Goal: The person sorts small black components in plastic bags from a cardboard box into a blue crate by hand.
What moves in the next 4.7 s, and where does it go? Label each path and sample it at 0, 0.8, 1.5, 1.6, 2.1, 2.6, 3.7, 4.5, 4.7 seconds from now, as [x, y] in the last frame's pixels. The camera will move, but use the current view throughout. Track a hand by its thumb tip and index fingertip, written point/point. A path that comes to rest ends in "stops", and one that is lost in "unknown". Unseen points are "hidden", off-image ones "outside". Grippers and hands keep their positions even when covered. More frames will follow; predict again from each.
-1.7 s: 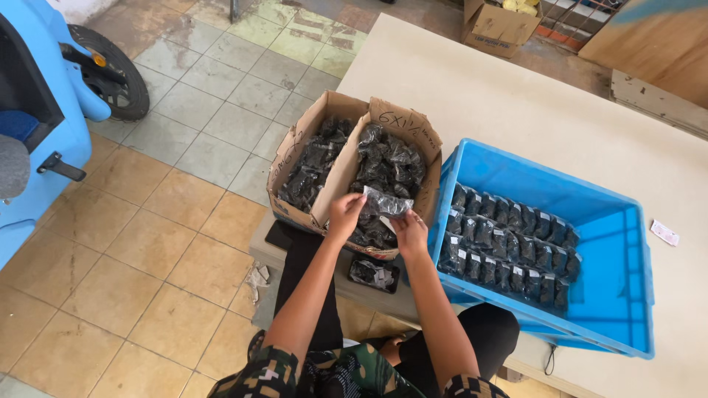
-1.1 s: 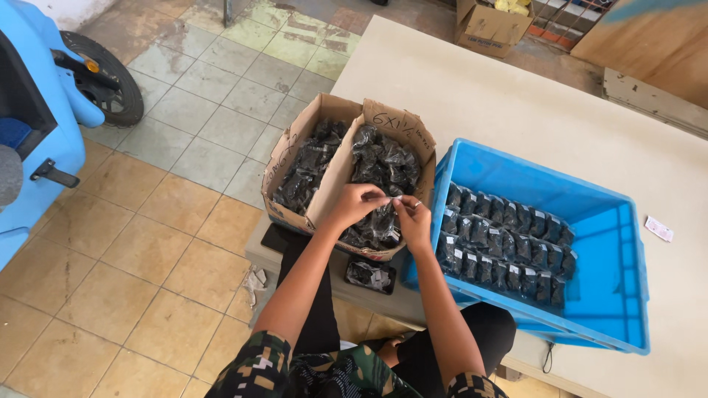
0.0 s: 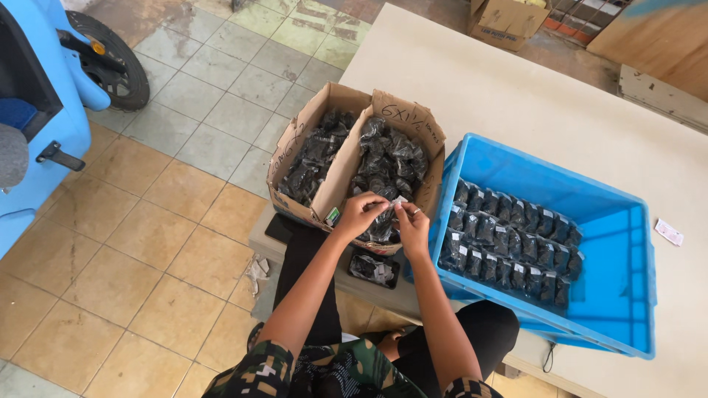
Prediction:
clear plastic bag of black components: [383, 222] [380, 217] [374, 198] [375, 197] [373, 192] [381, 206] [381, 212] [378, 216] [376, 219]
small white and metal stapler: hidden hidden hidden hidden [405, 193] [396, 195] [396, 200] stops
left hand: [389, 204]/[389, 203] [385, 198]/[386, 199] [374, 181]/[375, 181] [373, 178]/[375, 178] [372, 174]/[373, 172] [388, 184]/[391, 184] [388, 190]/[391, 193] [387, 194]/[393, 198] [385, 195]/[388, 202]
right hand: [399, 205]/[395, 204] [391, 199]/[390, 198] [381, 224]/[389, 211] [387, 226]/[393, 209] [403, 204]/[405, 193] [391, 203]/[396, 196] [394, 206]/[397, 203] [388, 209]/[396, 201] [387, 209]/[391, 203]

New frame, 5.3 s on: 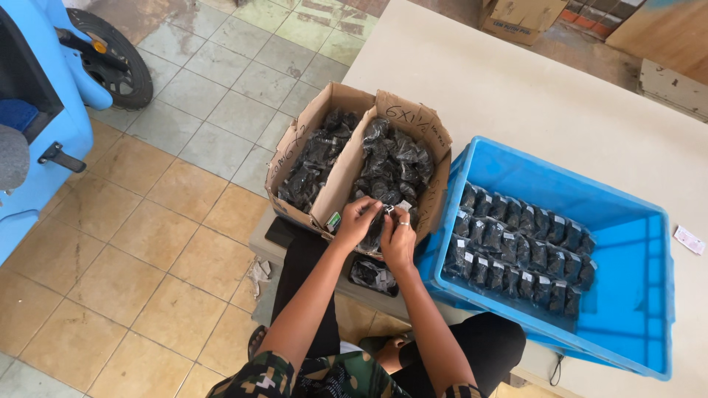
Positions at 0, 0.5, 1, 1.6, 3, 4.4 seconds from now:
clear plastic bag of black components: [374, 229] [376, 231] [372, 233] [378, 234] [391, 227] [380, 225]
small white and metal stapler: [388, 212] [388, 216] [386, 217] hidden [425, 211] [394, 217]
right hand: [387, 217]/[392, 211] [390, 220]/[392, 217] [386, 222]/[388, 214] [412, 211]/[389, 211] [405, 207]/[422, 202] [386, 215]/[393, 209]

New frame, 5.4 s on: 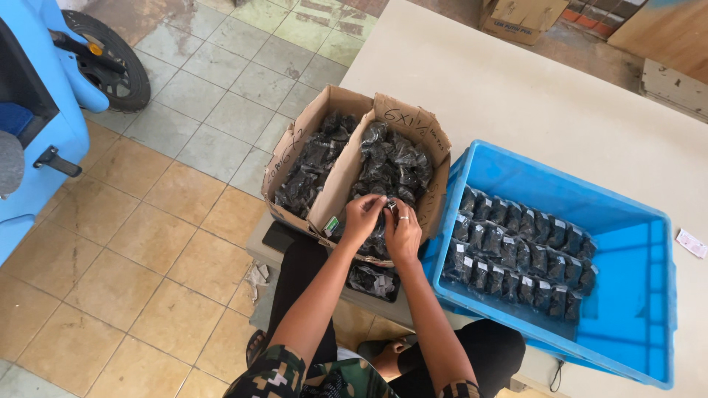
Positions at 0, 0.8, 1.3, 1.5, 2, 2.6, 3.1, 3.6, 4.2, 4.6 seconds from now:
clear plastic bag of black components: [378, 223] [377, 231] [378, 227] [378, 229] [378, 230] [373, 222] [379, 226] [380, 223] [385, 220] [388, 213]
small white and metal stapler: [393, 208] [425, 195] [408, 213] [398, 216] [413, 218] [391, 232] hidden hidden [396, 240] [396, 240]
left hand: [386, 197]/[388, 199] [364, 209]/[368, 211] [371, 204]/[372, 201] [377, 206]/[377, 203] [373, 208]/[374, 206] [369, 200]/[368, 195] [380, 201]/[377, 194] [378, 201]/[378, 199] [375, 235]/[391, 233] [395, 239]/[393, 217]
right hand: [385, 211]/[393, 201] [424, 189]/[424, 186] [396, 213]/[404, 211] [384, 216]/[393, 213] [392, 212]/[405, 209] [391, 240]/[396, 230] [388, 203]/[386, 202] [396, 200]/[394, 200] [400, 205]/[407, 187] [396, 205]/[394, 206]

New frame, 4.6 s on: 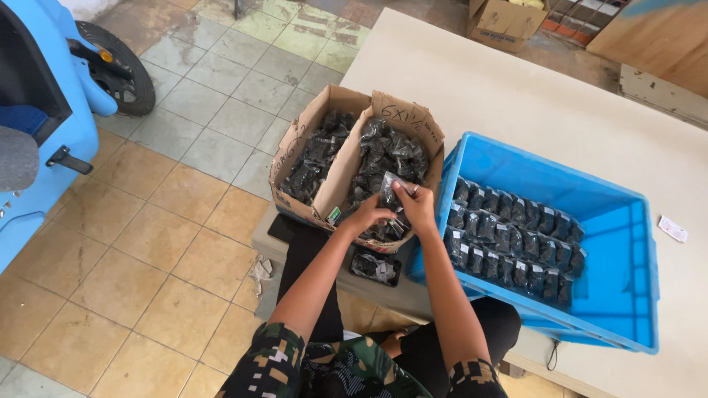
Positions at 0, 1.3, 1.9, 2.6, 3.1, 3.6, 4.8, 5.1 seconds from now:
clear plastic bag of black components: [391, 195] [384, 201] [385, 197] [390, 190] [386, 199] [388, 198] [388, 224] [388, 229]
small white paper label: hidden hidden hidden hidden hidden [401, 183] [389, 224] [390, 229]
left hand: [398, 218]/[394, 200] [391, 223]/[386, 202] [389, 217]/[388, 203] [396, 205]/[394, 194] [389, 215]/[390, 206] [393, 219]/[394, 209] [398, 245]/[396, 221] [395, 245]/[394, 222]
right hand: [398, 187]/[396, 188] [393, 199]/[394, 195] [405, 184]/[410, 185] [403, 203]/[403, 202] [406, 202]/[406, 202] [404, 184]/[402, 180] [381, 233]/[409, 229] [391, 233]/[400, 227]

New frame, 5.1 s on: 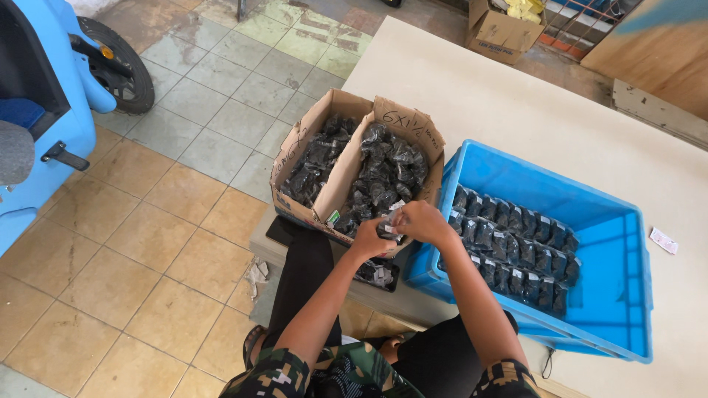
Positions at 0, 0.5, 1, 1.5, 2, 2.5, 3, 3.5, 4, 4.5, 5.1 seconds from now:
clear plastic bag of black components: [388, 229] [385, 231] [383, 229] [383, 226] [377, 212] [383, 208] [378, 212] [376, 218] [381, 219] [377, 218] [378, 214]
small white paper label: [389, 229] [386, 230] [382, 231] [379, 229] [372, 218] [383, 211] [379, 215] [377, 220] [382, 220] [379, 219] [378, 214]
left hand: [394, 245]/[393, 222] [389, 246]/[392, 236] [388, 247]/[387, 239] [390, 242]/[386, 229] [379, 229]/[381, 215] [383, 194]/[386, 190] [380, 192]/[376, 196] [372, 198]/[371, 205] [380, 204]/[377, 208] [376, 198]/[371, 209] [380, 199]/[380, 197]
right hand: [391, 233]/[400, 227] [387, 237]/[397, 232] [384, 234]/[393, 229] [381, 230]/[399, 229] [389, 218]/[389, 204] [397, 196]/[393, 193] [395, 208]/[390, 191] [389, 203]/[389, 203] [396, 204]/[393, 202] [388, 209]/[388, 200] [385, 198]/[383, 195]

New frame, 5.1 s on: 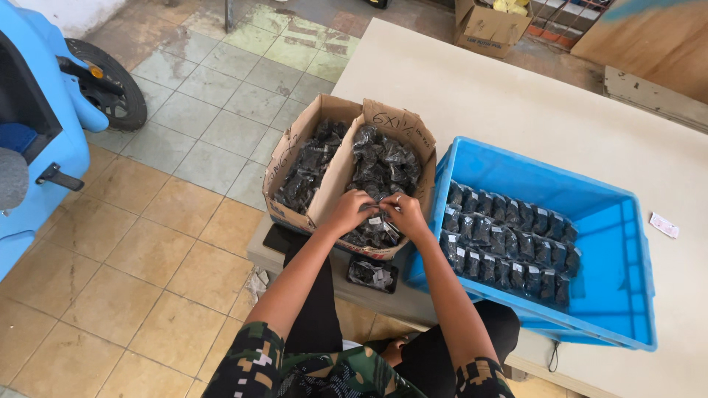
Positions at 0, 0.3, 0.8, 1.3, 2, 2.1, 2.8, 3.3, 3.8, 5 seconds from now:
clear plastic bag of black components: [375, 221] [375, 216] [368, 207] [377, 212] [386, 223] [387, 224] [389, 231] [386, 225] [380, 218] [380, 223]
small white and metal stapler: [391, 231] [391, 231] [385, 224] [411, 196] [403, 199] [408, 202] [408, 205] [416, 200] [408, 199] [399, 196]
small white paper label: [375, 221] [374, 216] [366, 207] [373, 211] [385, 224] [386, 225] [390, 232] [387, 225] [379, 218] [386, 222]
left hand: [377, 207]/[376, 204] [375, 197]/[379, 197] [368, 191]/[368, 192] [377, 197]/[376, 199] [387, 209]/[385, 213] [388, 211]/[386, 214] [391, 215]/[392, 220] [387, 206]/[386, 211] [378, 200]/[379, 203] [376, 208]/[380, 212]
right hand: [381, 205]/[379, 202] [384, 200]/[386, 196] [380, 230]/[389, 220] [434, 181]/[411, 189] [433, 186]/[404, 196] [437, 189]/[407, 197] [437, 192]/[408, 202] [452, 184]/[421, 193] [383, 205]/[386, 191] [420, 181]/[401, 193]

